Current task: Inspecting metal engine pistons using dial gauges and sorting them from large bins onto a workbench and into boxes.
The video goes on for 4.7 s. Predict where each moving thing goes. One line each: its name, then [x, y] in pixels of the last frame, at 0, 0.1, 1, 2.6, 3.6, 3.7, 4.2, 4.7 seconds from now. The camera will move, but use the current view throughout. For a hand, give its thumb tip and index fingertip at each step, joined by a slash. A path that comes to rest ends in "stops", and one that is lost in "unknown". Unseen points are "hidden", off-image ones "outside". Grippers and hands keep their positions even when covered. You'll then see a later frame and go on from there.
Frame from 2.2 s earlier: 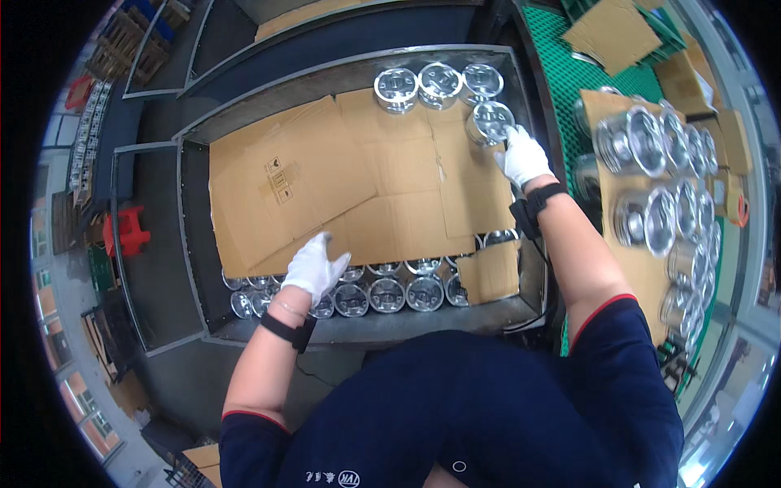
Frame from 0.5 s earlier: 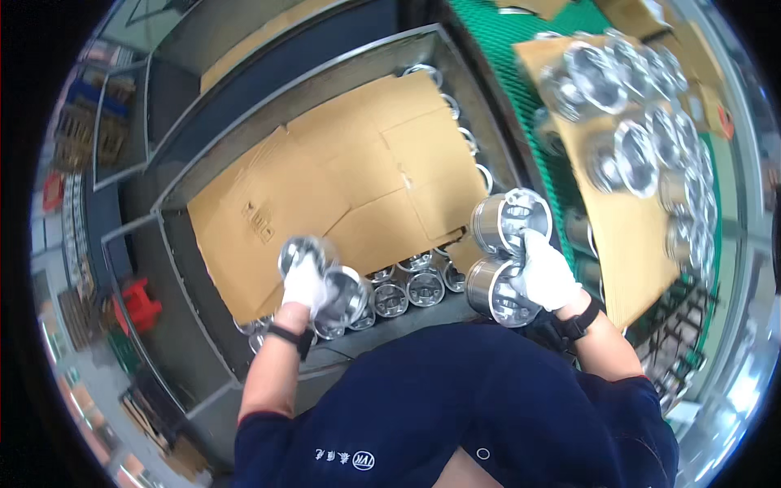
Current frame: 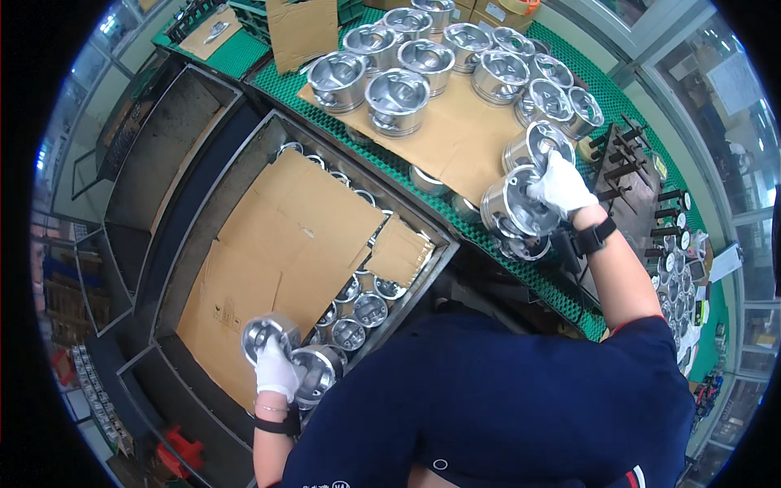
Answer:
silver metal piston: [315, 373] [323, 361] [482, 148] hidden hidden hidden hidden hidden
silver metal piston: [270, 339] [287, 313] [485, 122] stops
large creased cardboard sheet: [305, 222] [305, 222] [305, 222] [287, 229] [301, 251] [296, 257] [276, 254] [293, 252]
printed cardboard sheet: [226, 317] [226, 317] [226, 317] [232, 337] [246, 332] stops
left hand: [297, 364]/[276, 337] [311, 346]/[295, 313] [454, 150]/[465, 117] [238, 379]/[237, 376] [276, 379]/[270, 381] [295, 373]/[288, 370] [306, 321]/[283, 301] [296, 321]/[285, 302]
right hand: [527, 189]/[546, 163] [532, 183]/[551, 159] [577, 273]/[564, 238] [342, 235]/[350, 235] [369, 264]/[373, 264] [358, 260]/[360, 261] [346, 255]/[342, 244] [398, 242]/[388, 235]

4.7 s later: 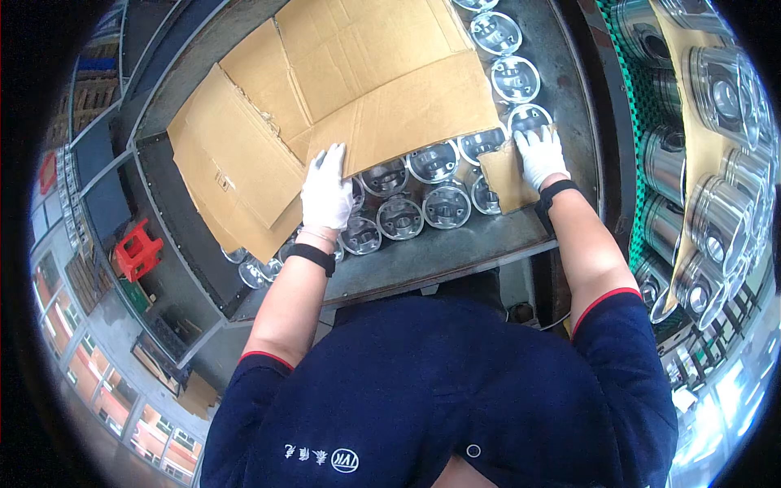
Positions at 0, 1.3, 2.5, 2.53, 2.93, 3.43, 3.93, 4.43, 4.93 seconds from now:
silver metal piston: [704, 284] [704, 284] [704, 284] [704, 284] [704, 284] [701, 273] [665, 418] [668, 392] [674, 373]
large creased cardboard sheet: [388, 79] [308, 119] hidden hidden hidden hidden hidden hidden hidden
left hand: [344, 180]/[340, 147] [328, 242]/[314, 222] outside outside [660, 447]/[673, 442] [686, 291]/[688, 283] [685, 411]/[679, 383] [653, 383]/[682, 368] [650, 358]/[675, 367]
right hand: [527, 152]/[518, 133] [155, 201]/[154, 103] [585, 401]/[595, 391] [585, 401]/[595, 390] [609, 389]/[616, 379] [645, 375]/[649, 363] [633, 379]/[656, 352] [645, 386]/[682, 380] [652, 375]/[680, 377]

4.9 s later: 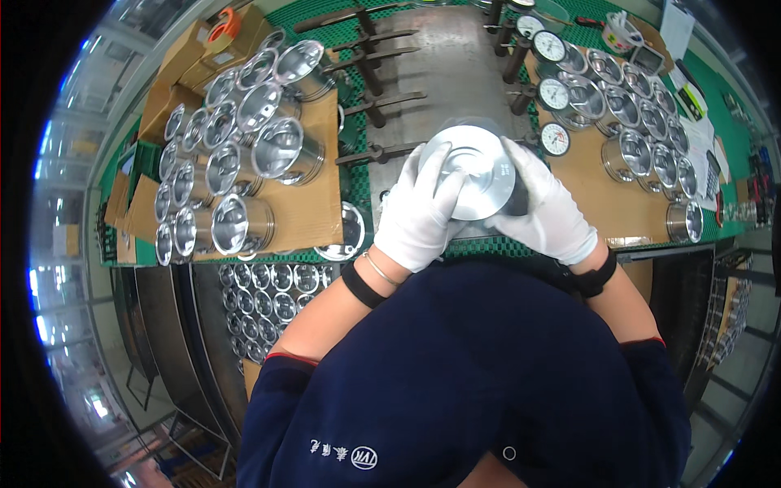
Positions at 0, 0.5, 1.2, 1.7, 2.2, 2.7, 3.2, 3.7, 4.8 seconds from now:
silver metal piston: [469, 173] [476, 140] [477, 134] [475, 133] [527, 184] [610, 175] [588, 148] [594, 145] [594, 145]
silver metal piston: [243, 224] [243, 224] [243, 224] [243, 224] [243, 224] [243, 224] [239, 225] [305, 221] [474, 150]
left hand: [461, 218]/[467, 170] [469, 180]/[465, 143] [469, 171]/[465, 135] [468, 168]/[464, 134] [515, 192]/[489, 143] [291, 196]/[250, 172] [260, 225]/[237, 218] [268, 191]/[289, 195] [470, 185]/[464, 150]
right hand: [493, 212]/[509, 138] [490, 208]/[509, 160] [489, 202]/[514, 153] [485, 201]/[510, 153] [546, 211]/[560, 147] [625, 183]/[614, 189] [603, 159]/[589, 164] [580, 157]/[572, 137] [488, 208]/[493, 180]

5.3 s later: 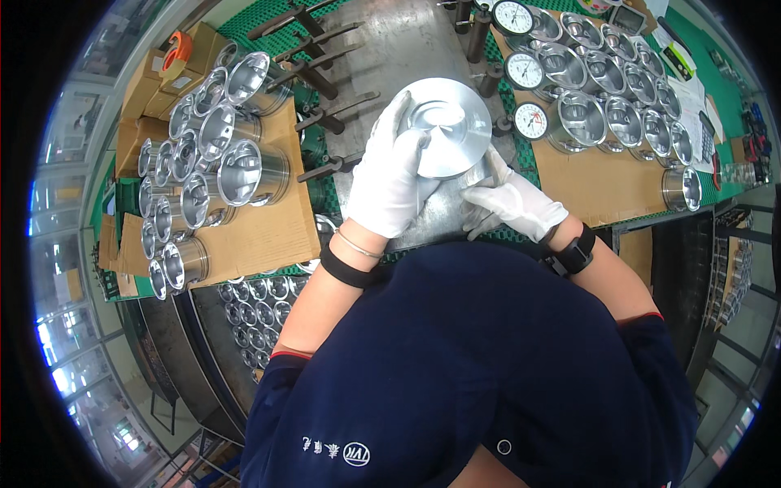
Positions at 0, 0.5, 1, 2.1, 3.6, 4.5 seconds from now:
silver metal piston: [441, 129] [441, 127] [441, 126] [439, 125] [654, 185] [662, 187]
silver metal piston: [253, 173] [253, 173] [253, 173] [253, 173] [247, 174] [420, 181]
left hand: [441, 167]/[426, 135] [441, 165]/[425, 133] [441, 165]/[426, 130] [439, 163]/[423, 129] [274, 174]/[245, 171] [411, 229]/[373, 169]
right hand: [463, 194]/[477, 145] [463, 191]/[481, 140] [461, 190]/[477, 143] [461, 188]/[486, 136] [671, 197]/[661, 193] [433, 243]/[449, 114]

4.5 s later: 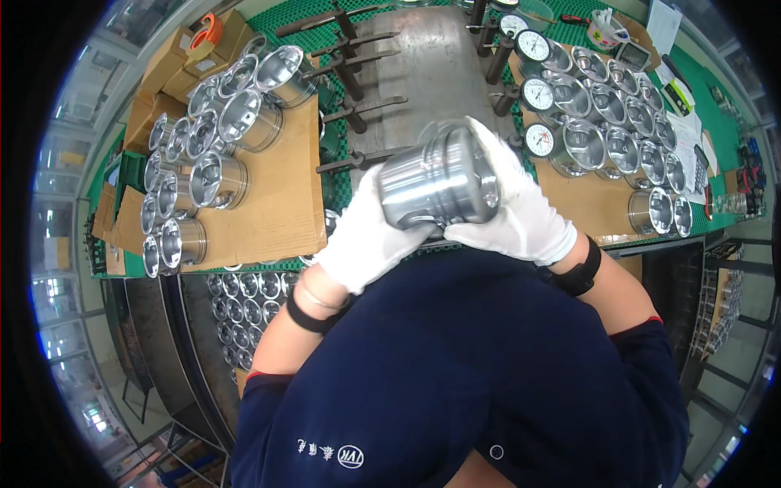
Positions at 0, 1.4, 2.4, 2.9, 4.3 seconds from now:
silver metal piston: [439, 181] [458, 136] [601, 209] [620, 203] [623, 200]
silver metal piston: [218, 181] [218, 181] [218, 181] [216, 182] [439, 171]
left hand: [425, 226]/[395, 166] [451, 175]/[448, 140] [388, 146]/[364, 85] [231, 188]/[212, 176] [431, 210]/[433, 175]
right hand: [449, 236]/[475, 120] [473, 202]/[489, 155] [629, 215]/[609, 201] [634, 209]/[622, 213] [459, 214]/[461, 129]

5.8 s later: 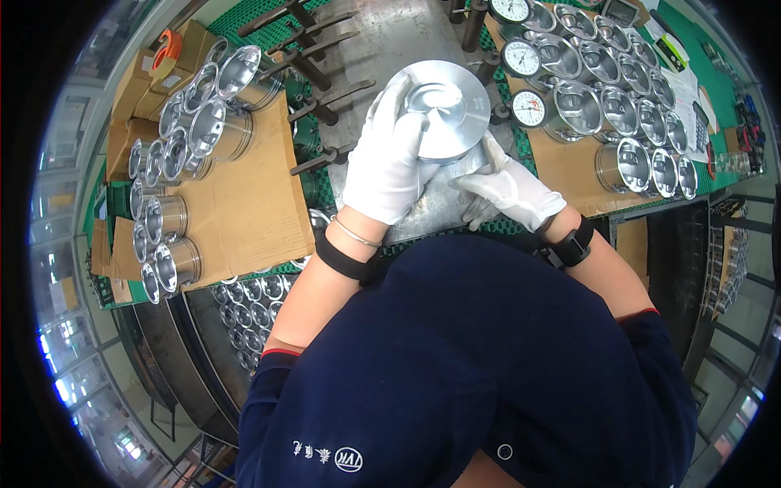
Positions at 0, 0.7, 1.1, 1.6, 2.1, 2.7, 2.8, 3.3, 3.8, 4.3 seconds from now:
silver metal piston: [441, 112] [507, 196] [596, 191] [585, 171] hidden hidden hidden hidden hidden hidden
pair of silver pistons: hidden hidden hidden hidden [348, 353] [339, 332] [341, 331] [318, 353] [218, 283] [217, 227]
pair of silver pistons: hidden hidden hidden hidden hidden [346, 357] [347, 357] [348, 364] [309, 378] [213, 288]
left hand: [431, 155]/[426, 118] [477, 204]/[448, 141] [499, 229]/[503, 192] [394, 335]/[386, 331] [348, 382]/[342, 381] [351, 358]/[337, 349] [352, 357]/[338, 348] [350, 357]/[346, 351] [317, 383]/[295, 368] [216, 293]/[204, 269]
right hand: [461, 183]/[484, 132] [526, 221]/[544, 140] [609, 200]/[601, 203] [566, 224]/[558, 236] [362, 321]/[350, 303] [344, 331]/[335, 328] [344, 329]/[335, 327] [312, 354]/[318, 349] [236, 286]/[222, 250] [251, 229]/[225, 171]

